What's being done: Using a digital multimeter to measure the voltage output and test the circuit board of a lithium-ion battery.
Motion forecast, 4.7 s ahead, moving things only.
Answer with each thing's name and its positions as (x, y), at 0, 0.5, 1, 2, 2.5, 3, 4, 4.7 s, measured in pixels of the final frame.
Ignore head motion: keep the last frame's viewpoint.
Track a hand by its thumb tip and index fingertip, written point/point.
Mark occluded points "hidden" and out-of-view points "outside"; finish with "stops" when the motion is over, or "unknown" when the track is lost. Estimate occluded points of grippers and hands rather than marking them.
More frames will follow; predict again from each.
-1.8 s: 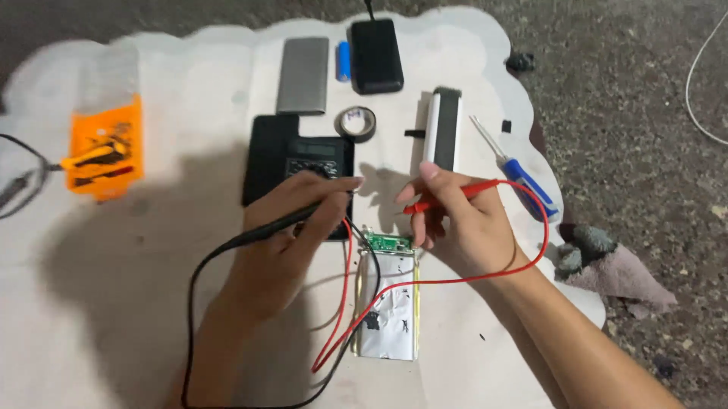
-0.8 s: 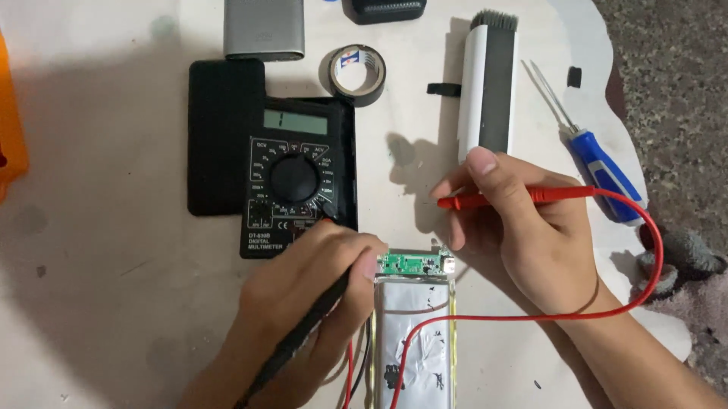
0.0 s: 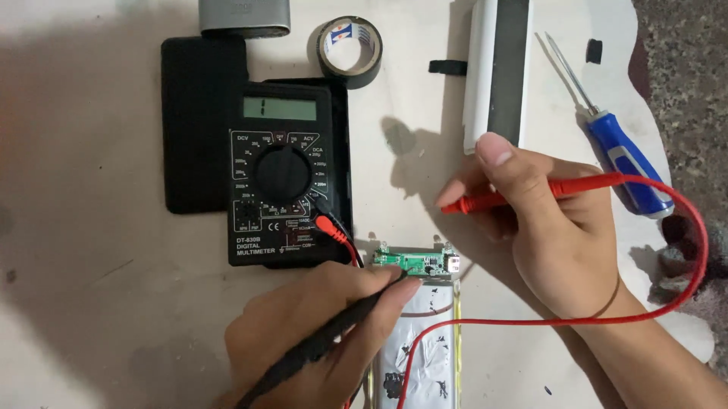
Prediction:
red multimeter probe: (529, 193) (512, 208) (508, 211) (498, 212) (493, 211) (493, 212) (487, 214) (497, 205)
black multimeter probe: (336, 327) (347, 321) (351, 311) (351, 311) (355, 302) (355, 295) (357, 300) (361, 294)
left hand: (411, 285)/(392, 282) (417, 287)/(407, 277) (424, 287)/(405, 268) (425, 286)/(407, 273) (422, 284)/(405, 265) (420, 281)/(406, 264) (422, 278)/(408, 270) (427, 270)/(412, 264)
right hand: (494, 142)/(446, 203) (452, 174)/(441, 244) (448, 177)/(438, 245) (441, 181)/(438, 251) (440, 180)/(435, 252) (442, 179)/(440, 256) (435, 179)/(438, 256) (443, 169)/(443, 251)

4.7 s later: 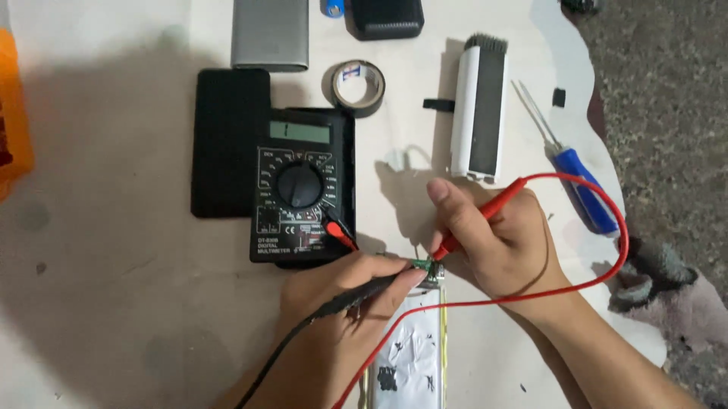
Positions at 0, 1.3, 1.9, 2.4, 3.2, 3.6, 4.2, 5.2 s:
red multimeter probe: (478, 218) (473, 211) (485, 210) (494, 207) (509, 201) (461, 226) stops
black multimeter probe: (362, 293) hidden (352, 259) (329, 272) (338, 299) (332, 319) (339, 323) (340, 322)
right hand: (435, 187)/(433, 257) (428, 178)/(426, 233) (442, 178)/(427, 239) outside (462, 214)/(450, 222) (418, 275)/(417, 248) stops

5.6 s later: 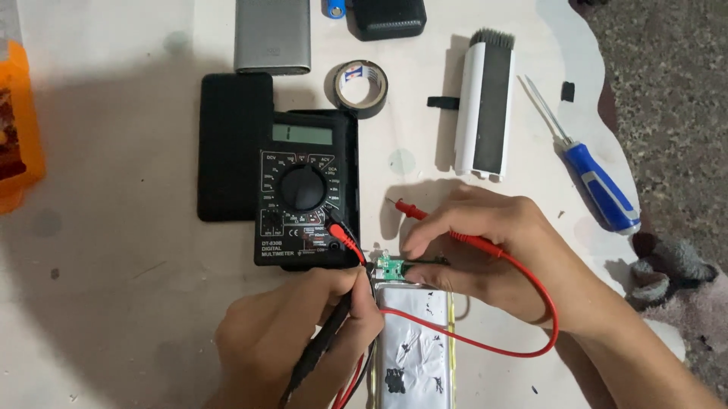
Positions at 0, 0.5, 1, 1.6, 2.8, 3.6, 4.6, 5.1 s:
red multimeter probe: (449, 229) (462, 215) (464, 208) (465, 207) (462, 205) (465, 199) (472, 196) (505, 202)
black multimeter probe: (326, 329) (326, 306) (327, 306) (347, 314) (351, 314) (354, 312) (360, 311) (364, 308)
left hand: (360, 276)/(353, 297) (373, 267)/(364, 280) (384, 275)/(365, 291) (398, 287)/(388, 301) (396, 287)/(389, 305) (398, 287)/(396, 296) (402, 286)/(401, 293) (400, 286)/(398, 298)
right hand: (410, 281)/(408, 259) (432, 235)/(409, 227) (437, 217)/(408, 221) (438, 211)/(410, 222) (436, 208)/(406, 217) (443, 198)/(410, 208) (460, 193)/(414, 197) (555, 136)/(463, 201)

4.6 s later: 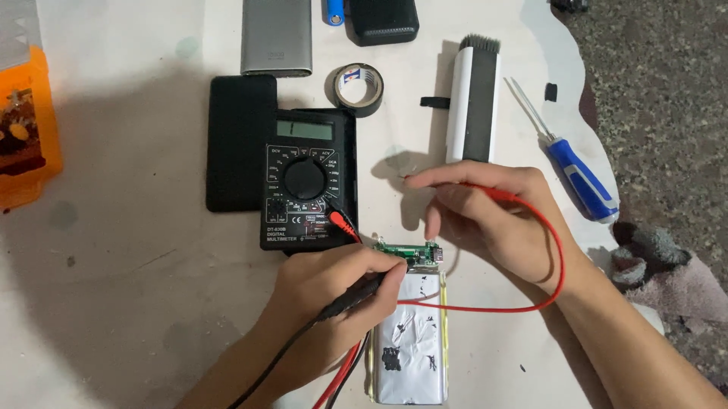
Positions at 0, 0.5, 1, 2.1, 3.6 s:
red multimeter probe: (461, 186) (490, 190) (636, 337) (474, 187) (460, 194)
left hand: (397, 270)/(396, 276) (395, 268)/(393, 279) (393, 279)/(397, 277) (386, 274)/(389, 282) (382, 280)/(393, 285)
right hand: (450, 185)/(408, 189) (532, 129)/(452, 191) (597, 323)/(612, 378) (452, 172)/(453, 224) (434, 192)/(451, 229)

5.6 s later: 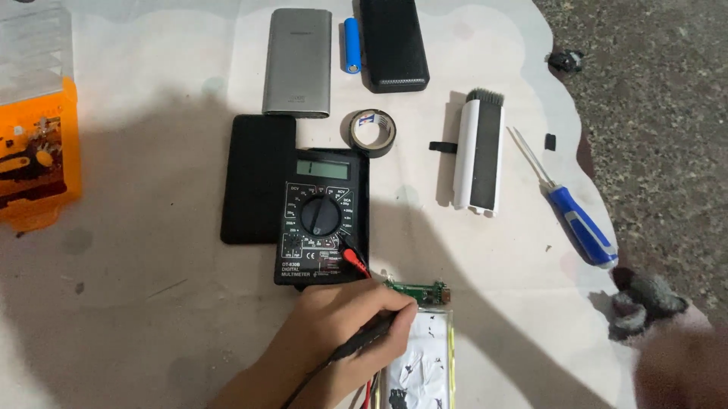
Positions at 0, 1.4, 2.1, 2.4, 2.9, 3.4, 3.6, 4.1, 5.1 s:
red multimeter probe: hidden (484, 259) (487, 287) (485, 290) (484, 291) (482, 294) (482, 295) (486, 290) (475, 294)
black multimeter probe: (366, 334) (359, 323) (363, 326) (361, 323) (363, 320) (361, 317) (361, 316) (365, 319) (352, 309)
left hand: (406, 305)/(406, 314) (400, 302)/(397, 311) (413, 312)/(417, 294) (411, 307)/(415, 294) (410, 301)/(413, 297) (409, 296)/(413, 296) (408, 297)/(408, 295) (414, 305)/(416, 297) (400, 285)/(389, 281)
right hand: outside (447, 235)/(438, 264) (440, 281)/(423, 279) (439, 286)/(416, 277) (444, 290)/(418, 278) (442, 298)/(414, 280) (441, 301)/(413, 284) (447, 297)/(418, 280) (428, 288)/(412, 278)

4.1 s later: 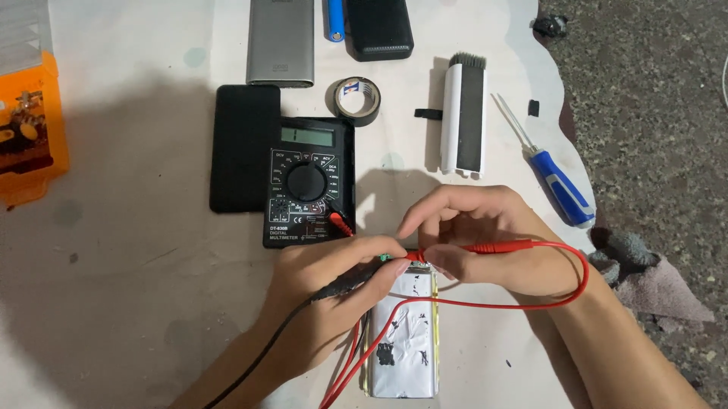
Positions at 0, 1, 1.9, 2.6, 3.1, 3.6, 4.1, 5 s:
red multimeter probe: (469, 249) (458, 252) (448, 268) (448, 283) (441, 302) (457, 283) (459, 287) (436, 287)
black multimeter probe: (353, 278) (341, 270) (341, 296) (341, 281) (334, 286) (342, 291) (340, 289) (327, 286)
left hand: (400, 264)/(401, 257) (386, 246)/(377, 244) (388, 235)/(375, 233) (374, 238)/(377, 240) (366, 248)/(374, 249) (384, 242)/(373, 241) (380, 240)/(377, 238) (368, 244)/(377, 248)
right hand: (432, 258)/(404, 241) (414, 249)/(398, 239) (409, 236)/(398, 223) (406, 248)/(394, 233) (393, 256)/(388, 245) (415, 245)/(400, 232) (411, 251)/(399, 233) (392, 263)/(405, 216)

